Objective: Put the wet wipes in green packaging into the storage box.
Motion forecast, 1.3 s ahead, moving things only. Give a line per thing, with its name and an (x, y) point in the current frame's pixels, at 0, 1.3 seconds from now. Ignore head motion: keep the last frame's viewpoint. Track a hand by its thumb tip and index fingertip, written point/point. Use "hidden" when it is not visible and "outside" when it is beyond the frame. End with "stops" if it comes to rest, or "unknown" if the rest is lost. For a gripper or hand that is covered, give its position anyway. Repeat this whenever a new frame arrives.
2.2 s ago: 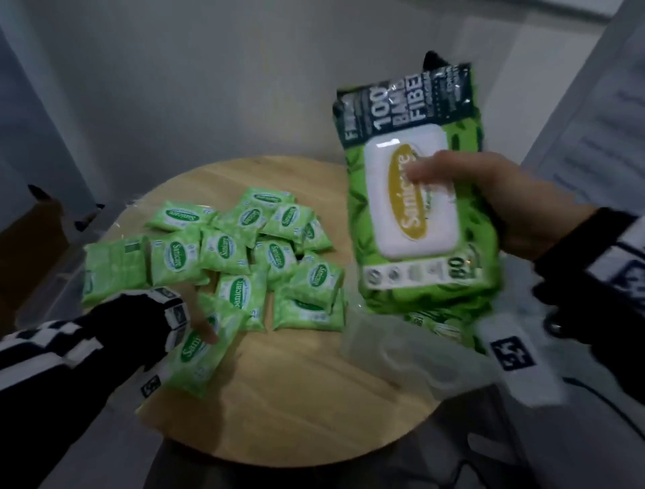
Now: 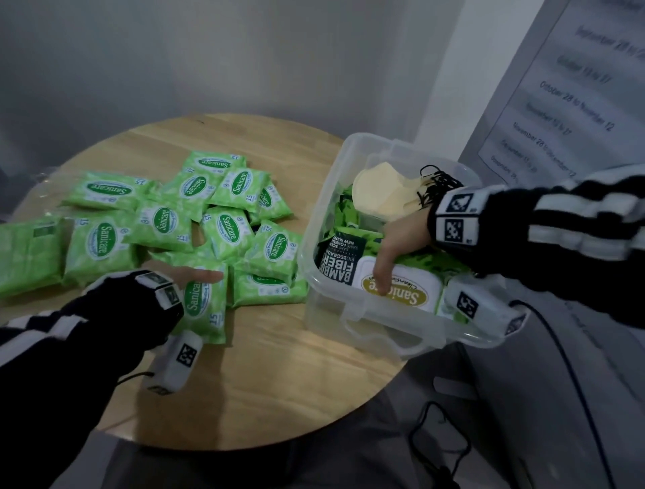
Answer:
small light green wipes packs bunch: (197, 299) (327, 197)
left hand: (229, 281)/(180, 278) (348, 159)/(361, 183)
right hand: (391, 298)/(393, 290) (404, 305)/(395, 278)

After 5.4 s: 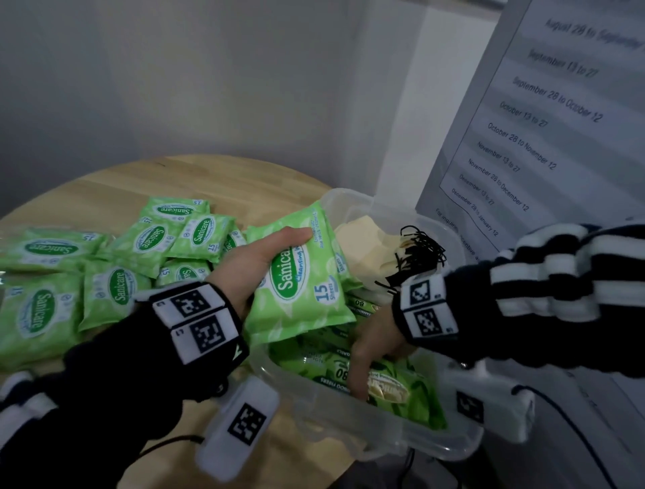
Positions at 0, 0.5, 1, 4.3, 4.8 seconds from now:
large green Sanicare wipes pack: (358, 311) (358, 311) (358, 311) (344, 347) hidden

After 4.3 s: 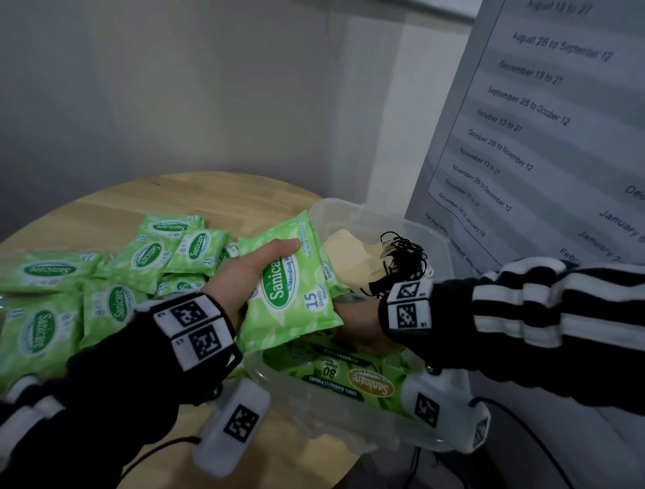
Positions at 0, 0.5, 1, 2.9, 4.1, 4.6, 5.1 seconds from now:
large green Sanicare wipes pack: (348, 377) (348, 377) (350, 382) hidden (345, 269) (294, 255) (329, 273)
small light green wipes packs bunch: (285, 285) (281, 284) (259, 275) (164, 302) stops
clear plastic storage box: (363, 325) (363, 325) (363, 325) (363, 325) hidden hidden (326, 310)
large green Sanicare wipes pack: (338, 350) hidden hidden hidden (329, 364) stops
left hand: (308, 250)/(306, 263) (303, 251)/(307, 263) (275, 239)/(284, 250) unknown

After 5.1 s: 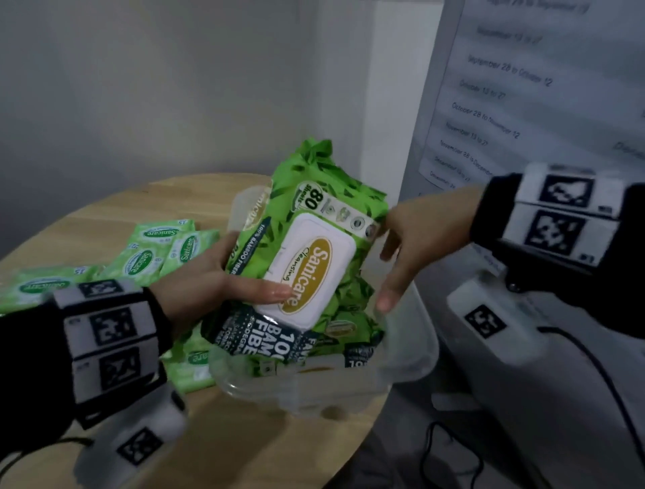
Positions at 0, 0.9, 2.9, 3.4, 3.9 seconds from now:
large green Sanicare wipes pack: (302, 260) (319, 348) (304, 322) stops
left hand: (287, 316)/(285, 252) (297, 352)/(308, 318) unknown
right hand: (369, 314)/(356, 281) (360, 352)/(348, 328) unknown

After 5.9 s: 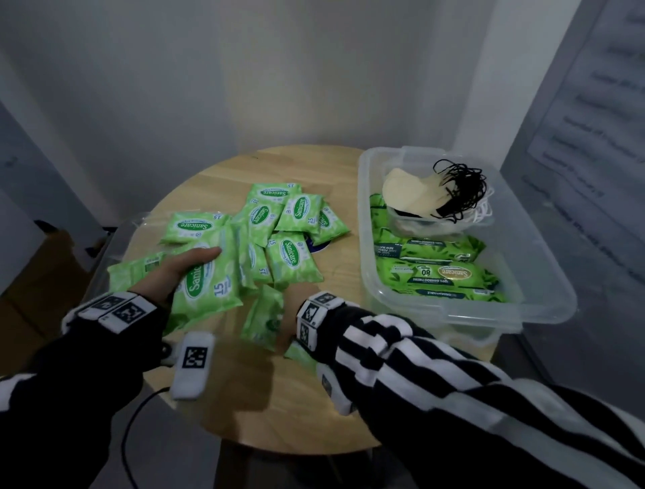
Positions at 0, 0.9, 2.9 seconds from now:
small light green wipes packs bunch: (207, 277) (521, 177) hidden
left hand: (228, 249)/(236, 258) (472, 225)/(474, 159) (215, 235)/(201, 238)
right hand: (278, 326)/(284, 304) (456, 245)/(441, 221) (259, 198)/(280, 205)

